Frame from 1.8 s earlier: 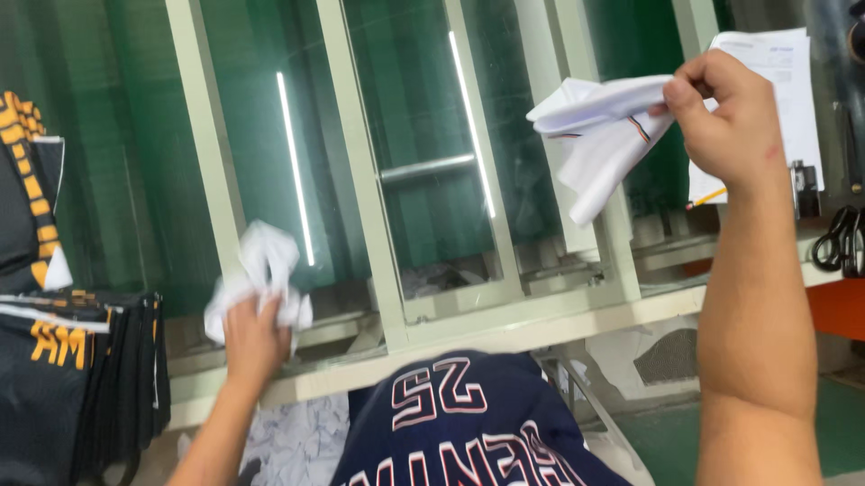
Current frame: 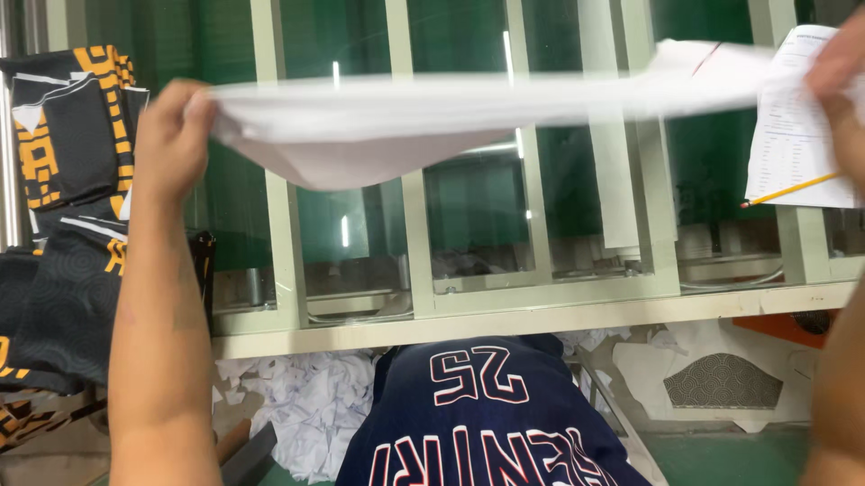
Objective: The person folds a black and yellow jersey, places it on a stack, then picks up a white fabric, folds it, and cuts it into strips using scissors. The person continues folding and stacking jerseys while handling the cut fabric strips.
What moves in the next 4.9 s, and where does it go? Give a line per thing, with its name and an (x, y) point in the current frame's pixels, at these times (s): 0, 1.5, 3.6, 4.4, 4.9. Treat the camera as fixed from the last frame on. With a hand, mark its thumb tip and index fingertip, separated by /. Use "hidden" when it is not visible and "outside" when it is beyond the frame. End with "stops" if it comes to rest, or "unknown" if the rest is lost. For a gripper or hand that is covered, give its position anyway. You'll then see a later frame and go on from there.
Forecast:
white fabric panel with thin stripe: (473, 115) (524, 217) outside (495, 152) (499, 163)
left hand: (210, 98)/(215, 101) (330, 213)/(316, 182) (201, 16)/(182, 8) (257, 236)/(244, 234) (267, 246)/(253, 242)
right hand: (757, 114)/(782, 99) (724, 173)/(741, 179) unknown

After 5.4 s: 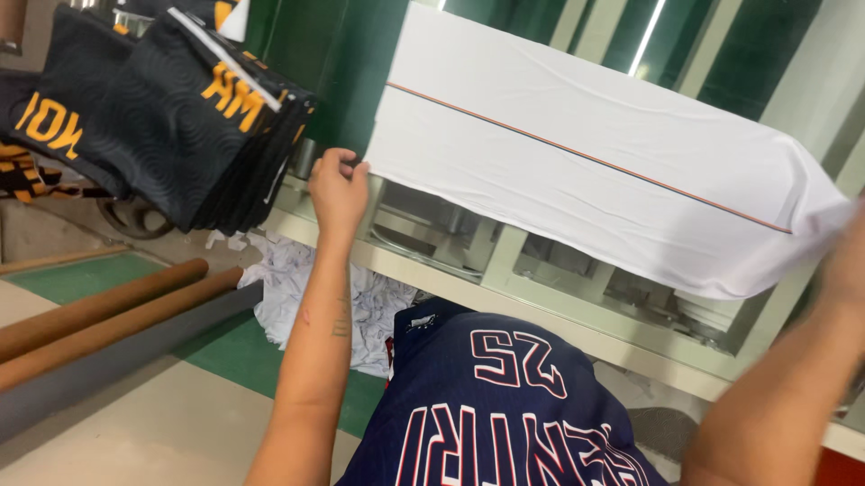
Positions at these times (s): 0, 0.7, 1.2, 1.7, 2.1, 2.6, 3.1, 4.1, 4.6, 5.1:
white fabric panel with thin stripe: (595, 159) (519, 127) (526, 136) (518, 140) (520, 142) (526, 157) (551, 207) (606, 168) (679, 87) outside
left hand: (365, 165)/(351, 158) (398, 175)/(400, 151) (388, 147)/(381, 141) (375, 145)/(369, 143) (364, 163)/(355, 156) (358, 160)/(348, 160) (290, 98)/(287, 63) (332, 22)/(334, 8) outside unknown

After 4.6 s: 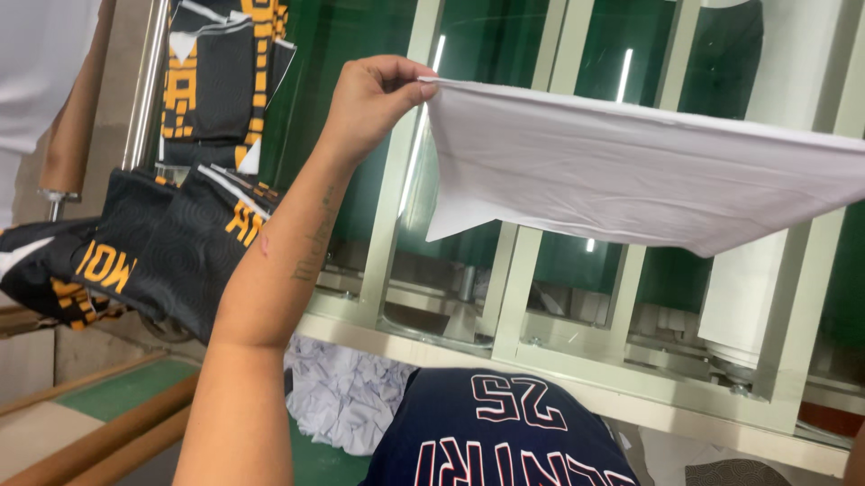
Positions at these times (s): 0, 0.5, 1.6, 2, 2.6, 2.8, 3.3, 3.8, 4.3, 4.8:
white fabric panel with thin stripe: (635, 169) (694, 45) (562, 215) (564, 207) (564, 207) (564, 207) (564, 207) (637, 258) (646, 265) (648, 267)
large black scissors: hidden hidden hidden hidden outside outside outside (724, 393) (698, 384) (695, 385)

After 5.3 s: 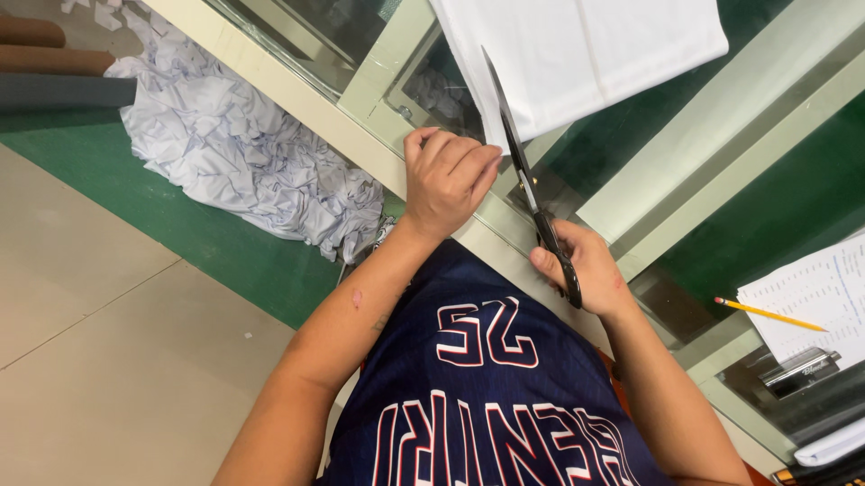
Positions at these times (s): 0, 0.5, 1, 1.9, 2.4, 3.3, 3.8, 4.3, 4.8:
white fabric panel with thin stripe: (578, 47) (575, 36) (574, 24) outside outside outside outside outside outside
large black scissors: (526, 182) (526, 184) (514, 145) (494, 77) (483, 37) outside outside outside outside
narrow white fabric strip: hidden hidden hidden (458, 27) (450, 7) outside outside outside outside
left hand: (497, 159)/(496, 152) (495, 160)/(493, 153) (496, 159)/(494, 152) (494, 161)/(489, 151) (494, 159)/(493, 146) (492, 151)/(488, 142) stops
right hand: (530, 255)/(541, 257) (522, 254)/(551, 258) (513, 220)/(549, 234) (492, 149)/(525, 170) (482, 109)/(513, 134) (455, 37)/(491, 70) outside/(472, 22) outside outside

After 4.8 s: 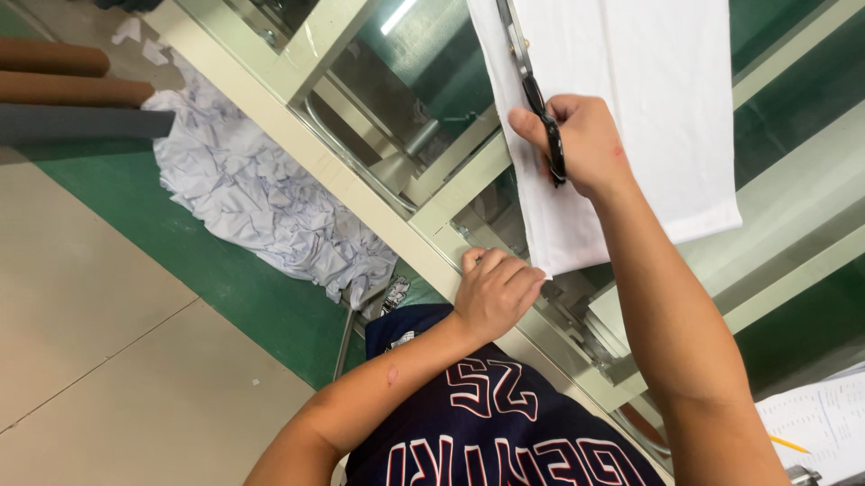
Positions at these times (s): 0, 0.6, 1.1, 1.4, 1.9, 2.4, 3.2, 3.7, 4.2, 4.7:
white fabric panel with thin stripe: (622, 101) (632, 199) (642, 219) (641, 217) (640, 219) (641, 216) (635, 196) (633, 180) (632, 164) (632, 164)
large black scissors: (520, 50) (614, 386) (586, 347) (588, 347) (586, 345) (583, 334) (580, 299) (574, 271) (571, 251) (570, 246)
narrow white fabric strip: (503, 108) (503, 166) (503, 166) (503, 166) (503, 166) (503, 166) (503, 166) (503, 166) (503, 166) (450, 142)
narrow white fabric strip: hidden hidden hidden hidden hidden hidden hidden (578, 255) (575, 218) (575, 218)
left hand: (540, 283)/(538, 278) (562, 295)/(564, 280) (560, 287)/(566, 281) (557, 285)/(562, 282) (552, 285)/(561, 283) (554, 286)/(561, 283) (556, 286)/(560, 285) (555, 286)/(559, 283) (558, 271)/(551, 242) (535, 230)/(533, 193)
right hand: (515, 115)/(547, 147) (619, 465)/(630, 454) (586, 413)/(603, 408) (586, 413)/(598, 407) (584, 412)/(602, 408) (581, 402)/(598, 400) (576, 363)/(595, 367) (572, 333)/(588, 339) (567, 314)/(590, 328) (572, 310)/(586, 321)

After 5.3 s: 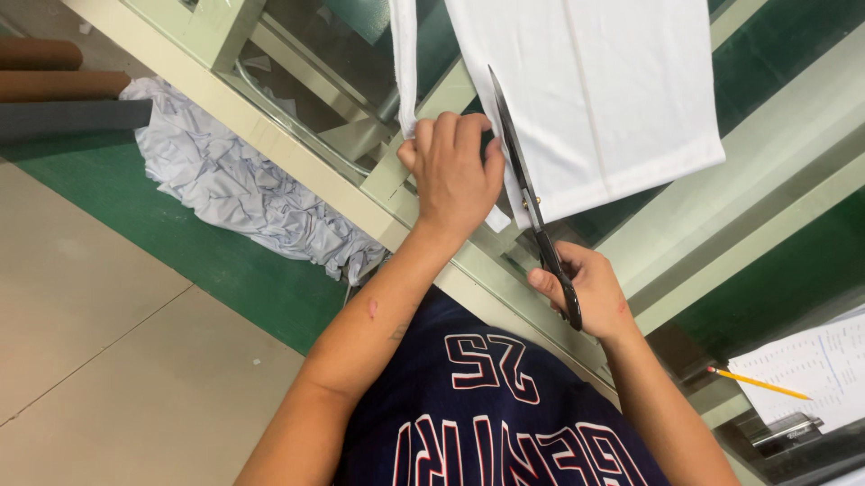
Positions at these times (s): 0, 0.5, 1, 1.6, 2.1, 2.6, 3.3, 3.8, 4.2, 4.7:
white fabric panel with thin stripe: (592, 92) (590, 92) (592, 92) (587, 75) (583, 59) (586, 46) (587, 37) (590, 29) (590, 24) (597, 77)
large black scissors: (531, 205) (535, 207) (520, 193) (514, 161) (506, 123) (498, 84) (483, 28) outside outside (582, 200)
narrow white fabric strip: (407, 92) (407, 92) (407, 92) (407, 92) (407, 92) (407, 92) (407, 92) (407, 92) (407, 92) (399, 61)
narrow white fabric strip: (493, 121) (492, 129) (480, 109) (469, 80) (464, 60) (459, 40) (451, 34) (448, 23) (446, 31) (435, 84)
left hand: (495, 146)/(487, 131) (505, 222)/(501, 200) (486, 161)/(486, 135) (489, 160)/(486, 132) (487, 158)/(485, 128) (486, 158)/(483, 126) (485, 156)/(481, 125) (486, 155)/(483, 126) (485, 155)/(481, 126) (458, 175)/(447, 146)
right hand: (526, 274)/(551, 286) (532, 275)/(553, 286) (514, 261)/(542, 276) (507, 230)/(533, 246) (498, 193)/(526, 216) (492, 154)/(519, 179) (480, 99)/(504, 134) (467, 50)/(506, 96) (452, 22)/(495, 68) (582, 302)/(595, 285)

